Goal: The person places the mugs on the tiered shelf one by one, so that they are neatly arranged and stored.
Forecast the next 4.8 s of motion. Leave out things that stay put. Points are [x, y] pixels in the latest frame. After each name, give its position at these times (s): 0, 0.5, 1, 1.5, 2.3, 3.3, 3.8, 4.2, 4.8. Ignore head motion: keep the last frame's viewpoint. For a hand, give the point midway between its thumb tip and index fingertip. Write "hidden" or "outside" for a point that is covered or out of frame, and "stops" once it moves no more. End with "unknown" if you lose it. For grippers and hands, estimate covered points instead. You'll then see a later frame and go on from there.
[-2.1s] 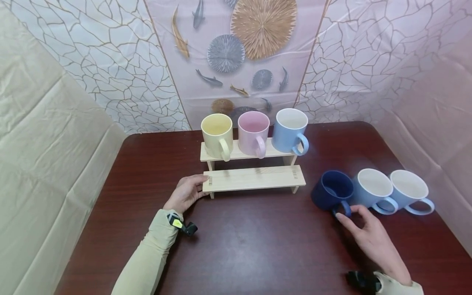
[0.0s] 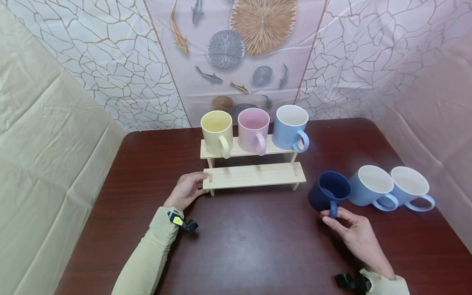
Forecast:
dark blue mug: [330, 193] [330, 193] [330, 193] [329, 194] [315, 190] [240, 176] [219, 177] [217, 174] [217, 173]
right hand: [326, 214] [326, 213] [329, 210] [330, 211] [317, 215] [251, 204] [233, 203] [231, 199] [230, 196]

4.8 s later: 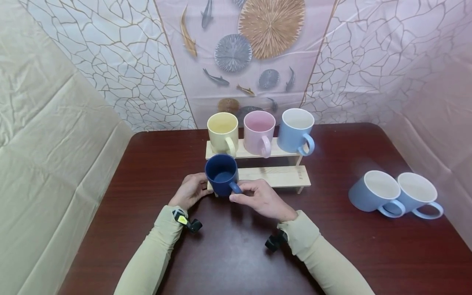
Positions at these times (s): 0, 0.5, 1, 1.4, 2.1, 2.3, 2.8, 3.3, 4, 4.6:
right hand: [235, 197] [238, 194] [238, 194] [237, 192] [237, 191] [237, 191] [247, 191] [324, 184] [411, 206] [399, 208]

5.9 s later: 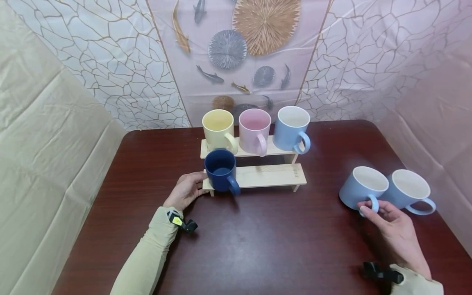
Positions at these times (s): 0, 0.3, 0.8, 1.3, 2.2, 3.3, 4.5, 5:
light blue mug with white inside: [364, 188] [364, 188] [362, 189] [341, 178] [292, 174] [270, 177] [256, 175] [257, 172]
right hand: [365, 205] [367, 205] [366, 206] [348, 203] [299, 200] [281, 202] [269, 198] [270, 194]

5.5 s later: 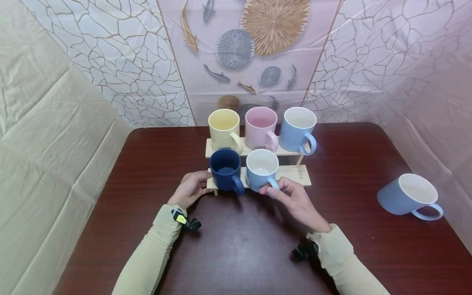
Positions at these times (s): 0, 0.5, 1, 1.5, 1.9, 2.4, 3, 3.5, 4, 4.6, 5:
light blue mug with white inside: [408, 194] [408, 194] [408, 194] [408, 194] [408, 194] [408, 194] [410, 194] [409, 197] [400, 196] [393, 191] [384, 188]
right hand: [274, 191] [273, 190] [272, 190] [282, 190] [345, 188] [462, 205] [446, 209] [430, 216] [399, 214] [398, 206] [391, 205]

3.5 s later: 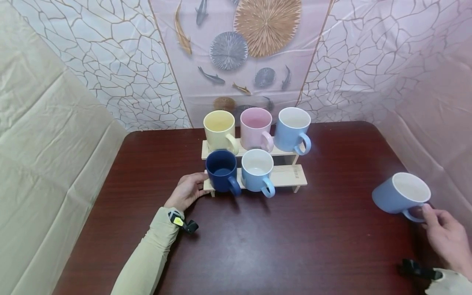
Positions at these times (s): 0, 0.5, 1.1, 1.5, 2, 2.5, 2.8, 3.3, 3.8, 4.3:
light blue mug with white inside: [401, 193] [392, 193] [385, 188] [376, 185] [353, 176] [336, 175] [328, 176] [318, 177] [303, 171] [291, 167]
right hand: [423, 212] [393, 211] [392, 202] [384, 202] [363, 198] [348, 198] [341, 199] [335, 200] [320, 193] [307, 187]

